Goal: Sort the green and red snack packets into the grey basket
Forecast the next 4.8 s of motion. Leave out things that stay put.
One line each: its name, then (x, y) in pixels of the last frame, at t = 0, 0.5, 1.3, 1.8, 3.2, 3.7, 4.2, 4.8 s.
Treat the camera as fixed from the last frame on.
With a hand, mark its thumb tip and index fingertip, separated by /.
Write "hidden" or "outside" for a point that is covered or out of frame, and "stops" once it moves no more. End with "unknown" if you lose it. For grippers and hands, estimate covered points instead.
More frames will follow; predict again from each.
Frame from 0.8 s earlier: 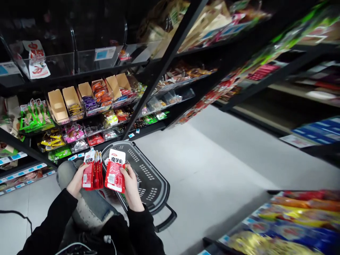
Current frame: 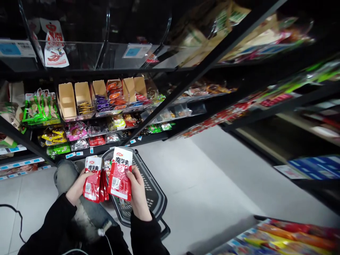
red snack packet: (121, 174) (127, 173) (106, 185) hidden hidden hidden hidden hidden
red snack packet: hidden hidden hidden (116, 180) (103, 174) hidden hidden hidden
red snack packet: hidden hidden hidden hidden hidden (95, 175) (99, 184) (122, 176)
right hand: (126, 170)/(130, 173) (133, 171)/(136, 175) (107, 178)/(110, 180) (117, 172)/(123, 172) (104, 176)/(107, 176) (96, 188)/(94, 184) (99, 180)/(100, 177) (114, 172)/(113, 179)

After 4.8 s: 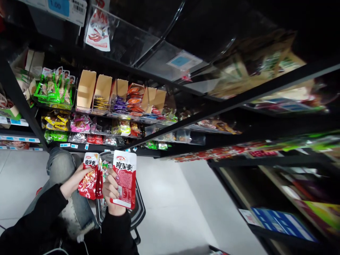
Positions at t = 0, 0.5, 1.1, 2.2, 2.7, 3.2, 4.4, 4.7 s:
red snack packet: hidden hidden hidden (126, 175) (113, 177) (101, 178) hidden hidden
red snack packet: hidden hidden hidden hidden hidden hidden (103, 172) (129, 181)
left hand: (94, 169)/(93, 163) (91, 166)/(92, 164) (91, 166)/(92, 162) (88, 165)/(86, 163) (83, 163)/(87, 161) (87, 164)/(90, 163) stops
right hand: (116, 173)/(114, 180) (119, 170)/(117, 173) (97, 173)/(103, 169) (120, 176)/(118, 176) unknown

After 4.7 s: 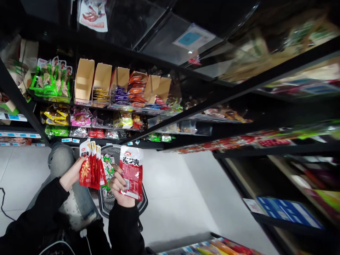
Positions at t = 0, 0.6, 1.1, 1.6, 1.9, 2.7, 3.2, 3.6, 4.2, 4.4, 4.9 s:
stack of red snack packets: (91, 166) (88, 166) (88, 166) (90, 165) (89, 163) (92, 168) (92, 167) (90, 167) (88, 161) (88, 159) (89, 163)
red snack packet: (131, 173) (120, 163) hidden hidden hidden hidden hidden hidden hidden hidden hidden
red snack packet: hidden hidden hidden hidden (88, 164) (105, 183) (118, 197) (118, 197) (180, 239) (163, 220) hidden
right hand: (120, 169)/(122, 175) (117, 158)/(113, 168) (95, 160)/(95, 163) (104, 163)/(103, 161) (90, 164)/(94, 162) unknown

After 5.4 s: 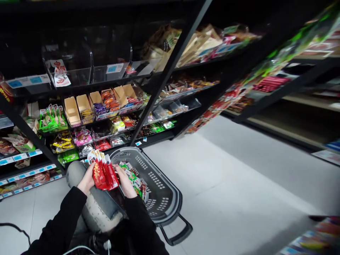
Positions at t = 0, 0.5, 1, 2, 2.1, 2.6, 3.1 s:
red snack packet: hidden hidden (100, 172) (140, 167) (138, 166) (114, 170) hidden
right hand: (113, 166)/(109, 166) (112, 167)/(112, 164) (107, 171)/(107, 171) (135, 169)/(132, 170) (135, 167)/(132, 168) (112, 172)/(116, 182) (110, 169)/(110, 171)

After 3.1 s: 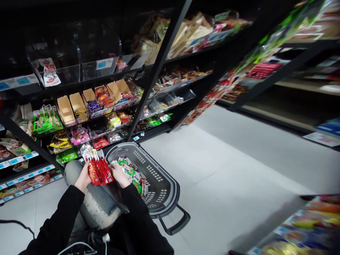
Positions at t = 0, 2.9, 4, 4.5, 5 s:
red snack packet: hidden hidden (131, 168) (112, 170) hidden
left hand: (90, 159)/(96, 158) (94, 167)/(96, 164) (97, 165)/(96, 162) stops
right hand: (107, 166)/(107, 168) (106, 164)/(106, 167) (141, 163)/(120, 166) (113, 163)/(105, 166) (107, 162)/(105, 167)

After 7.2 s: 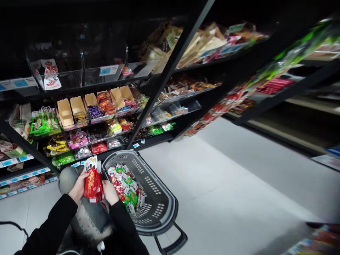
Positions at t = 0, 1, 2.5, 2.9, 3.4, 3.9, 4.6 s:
red snack packet: hidden hidden hidden hidden (99, 176) (124, 177) (124, 174)

